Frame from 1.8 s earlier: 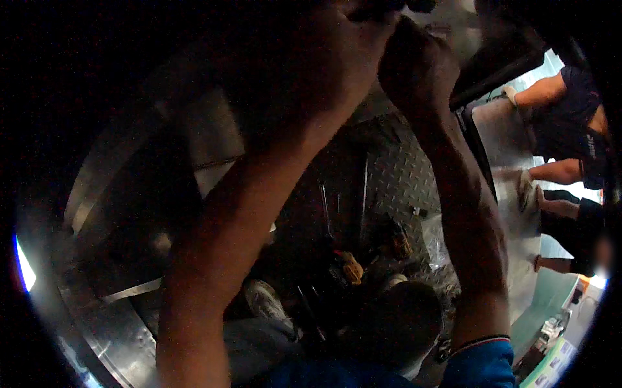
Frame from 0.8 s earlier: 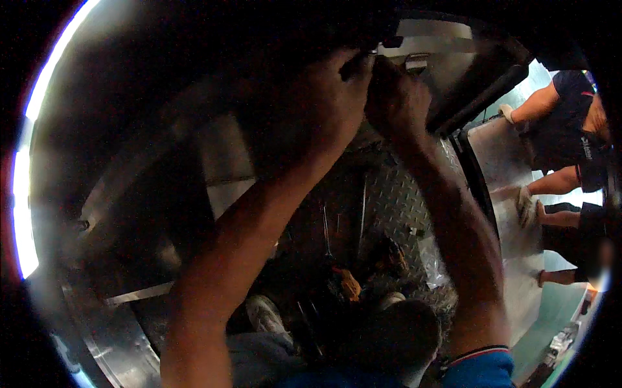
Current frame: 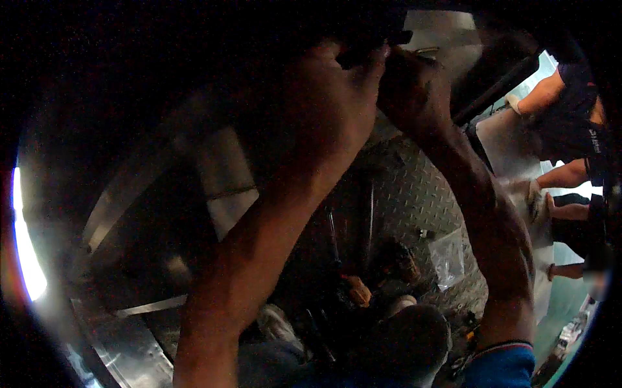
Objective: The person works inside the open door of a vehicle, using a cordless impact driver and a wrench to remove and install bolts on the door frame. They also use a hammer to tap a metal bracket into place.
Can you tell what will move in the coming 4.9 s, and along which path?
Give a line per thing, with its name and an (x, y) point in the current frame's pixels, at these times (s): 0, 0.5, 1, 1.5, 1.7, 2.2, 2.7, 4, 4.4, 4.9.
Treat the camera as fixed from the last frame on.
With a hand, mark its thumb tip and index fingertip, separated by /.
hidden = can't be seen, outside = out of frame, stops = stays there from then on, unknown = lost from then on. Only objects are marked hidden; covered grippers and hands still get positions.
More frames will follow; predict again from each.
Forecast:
silver combination wrench: (333, 236) (333, 236) (333, 236) (333, 236) (333, 236) (333, 236) (333, 236) (333, 236) (326, 230) (369, 224)
chrome deep socket: hidden (386, 117) (370, 183) hidden hidden hidden (316, 234) stops
left hand: (393, 50)/(363, 53) (429, 161)/(422, 151) (371, 196)/(363, 172) (321, 226)/(316, 210) (330, 215)/(323, 200) (395, 106)/(383, 94) (403, 38)/(372, 25) (377, 37)/(343, 38) (374, 35)/(354, 31) (381, 43)/(348, 29)
right hand: (379, 62)/(382, 55) (397, 150)/(397, 139) (373, 204)/(372, 192) (421, 113)/(416, 99) (428, 19)/(423, 7) (425, 5)/outside (434, 188)/(429, 177) (358, 234)/(359, 223) (328, 242)/(333, 234) (377, 230)/(371, 217)

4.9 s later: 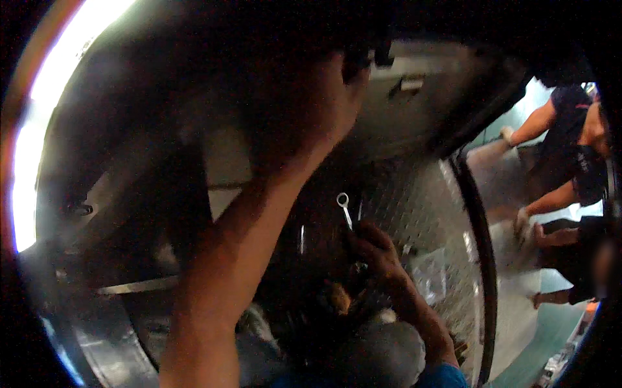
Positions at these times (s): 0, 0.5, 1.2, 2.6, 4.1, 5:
silver combination wrench: (351, 226) (427, 43) (433, 53) (403, 52) (428, 56) (416, 50)
left hand: (372, 69)/(347, 55) (374, 74)/(356, 57) (378, 77)/(364, 61) (377, 78)/(363, 55) (371, 47)/(361, 50) (381, 55)/(376, 54)
right hand: (360, 237)/(355, 226) (456, 65)/(430, 37) (465, 71)/(440, 48) (447, 96)/(427, 63) (455, 101)/(443, 60) (462, 91)/(431, 50)

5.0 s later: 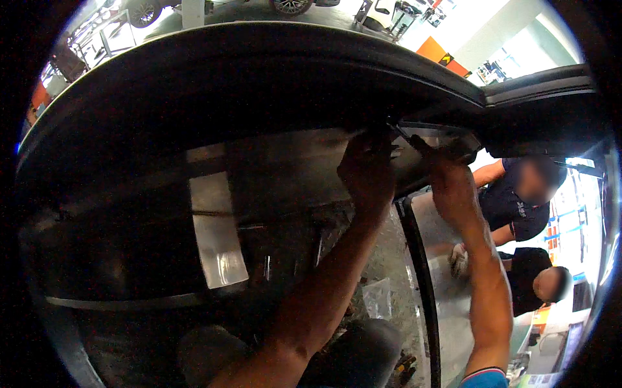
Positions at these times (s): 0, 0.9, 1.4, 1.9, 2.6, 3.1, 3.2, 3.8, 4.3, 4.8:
silver combination wrench: (410, 140) (414, 138) (408, 149) (424, 145) (414, 134) (304, 198) (275, 216) (426, 174) (412, 134) (419, 145)
left hand: (385, 137)/(380, 134) (381, 136)/(379, 136) (382, 138)/(378, 137) (363, 130)/(363, 127) (379, 134)/(373, 133) (387, 139)/(383, 139) (382, 139)/(378, 140) (379, 133)/(369, 124) (377, 119)/(374, 127) (393, 122)/(373, 122)
right hand: (431, 170)/(419, 140) (433, 158)/(423, 137) (423, 181)/(416, 153) (443, 174)/(436, 150) (437, 154)/(427, 144) (370, 237)/(368, 198) (327, 263)/(319, 223) (431, 205)/(435, 177) (435, 155)/(427, 144) (439, 167)/(430, 155)

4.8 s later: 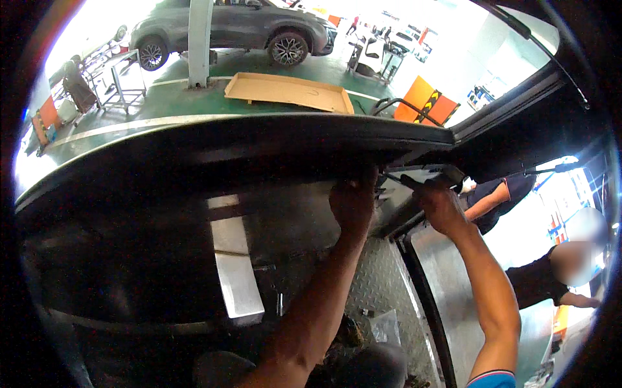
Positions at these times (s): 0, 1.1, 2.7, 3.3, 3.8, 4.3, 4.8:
silver combination wrench: (401, 181) (378, 287) (297, 333) hidden hidden (245, 333) (280, 361)
left hand: (376, 165)/(360, 167) (369, 183)/(359, 185) (217, 386)/(215, 380) (168, 330)/(164, 320) (171, 336)/(172, 331) (161, 329)/(161, 323) (158, 329)/(161, 323)
right hand: (420, 197)/(412, 188) (375, 302)/(377, 297) (308, 337)/(304, 332) (320, 323)/(318, 321) (295, 324)/(295, 319) (250, 342)/(253, 333) (290, 367)/(293, 361)

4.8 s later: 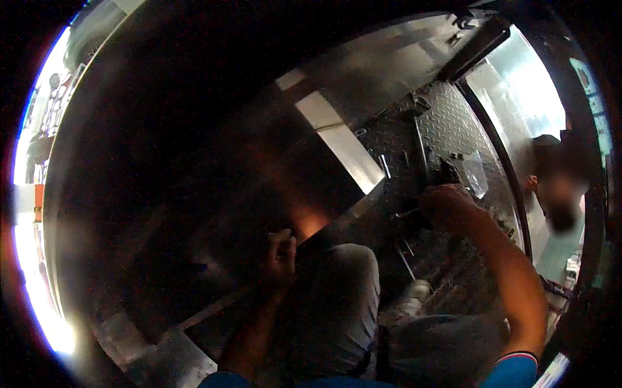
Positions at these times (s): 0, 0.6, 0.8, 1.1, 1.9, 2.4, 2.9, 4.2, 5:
silver combination wrench: (416, 210) (366, 254) (361, 257) (352, 256) (396, 245) (384, 219) (340, 220) (316, 218) (312, 217)
left hand: (291, 240)/(289, 233) (270, 240)/(269, 232) (271, 251)/(273, 243) (309, 323)/(309, 318) (279, 257)/(284, 243) (195, 220)/(196, 202) (190, 209)/(191, 192) (164, 226)/(179, 201) (167, 244)/(172, 216)
right hand: (429, 212)/(427, 205) (374, 259)/(372, 255) (364, 263)/(363, 260) (360, 262)/(353, 260) (399, 252)/(395, 245) (396, 230)/(390, 222) (356, 226)/(352, 220) (332, 226)/(324, 217) (331, 232)/(315, 209)

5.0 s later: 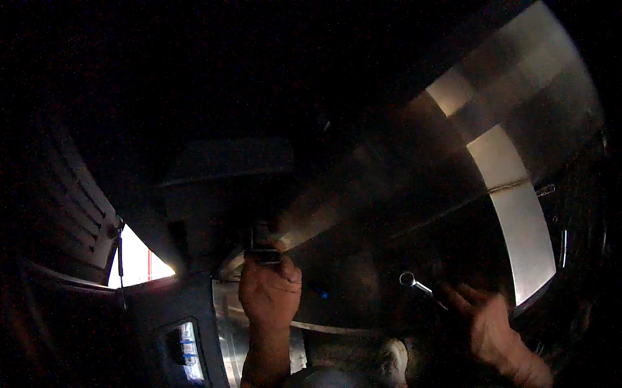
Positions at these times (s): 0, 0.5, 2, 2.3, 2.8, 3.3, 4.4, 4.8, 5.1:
silver combination wrench: (431, 295) (366, 262) hidden hidden (301, 292) (348, 269) (305, 256) stops
left hand: (242, 265)/(256, 244) (242, 254)/(259, 238) (389, 327)/(395, 298) (377, 324)/(378, 301) (318, 326)/(314, 309) (229, 245)/(220, 224) (229, 242)/(225, 233) stops
right hand: (445, 322)/(439, 286) (420, 284)/(395, 243) (409, 336)/(418, 338) (357, 347)/(352, 339) (340, 339)/(336, 311) (381, 292)/(380, 281) (332, 267)/(330, 257) (322, 267)/(320, 257) (321, 266)/(320, 258)

